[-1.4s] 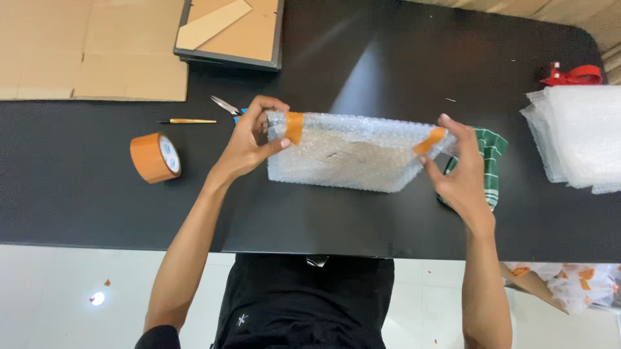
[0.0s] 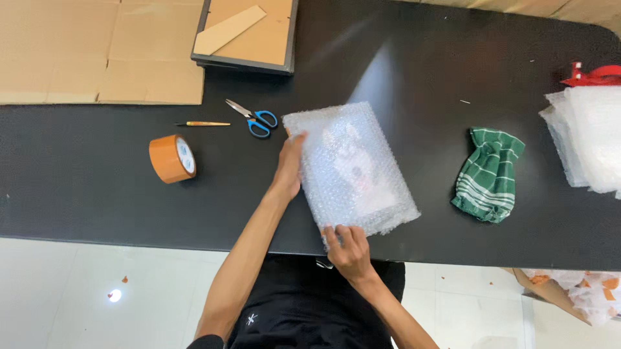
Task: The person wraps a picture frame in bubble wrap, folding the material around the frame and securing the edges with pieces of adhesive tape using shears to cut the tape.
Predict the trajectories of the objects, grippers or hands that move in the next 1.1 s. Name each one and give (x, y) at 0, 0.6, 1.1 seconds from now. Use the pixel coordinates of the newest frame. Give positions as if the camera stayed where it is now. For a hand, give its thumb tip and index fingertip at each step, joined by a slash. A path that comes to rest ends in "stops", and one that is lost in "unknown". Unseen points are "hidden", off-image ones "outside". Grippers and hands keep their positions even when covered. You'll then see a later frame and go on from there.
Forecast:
bubble-wrapped picture frame: (351, 174) (356, 171) (365, 95)
left hand: (306, 129)/(297, 133) (315, 126)/(311, 121) (323, 88)/(318, 88)
right hand: (332, 231)/(327, 230) (391, 162)/(398, 160) (406, 98)/(404, 104)

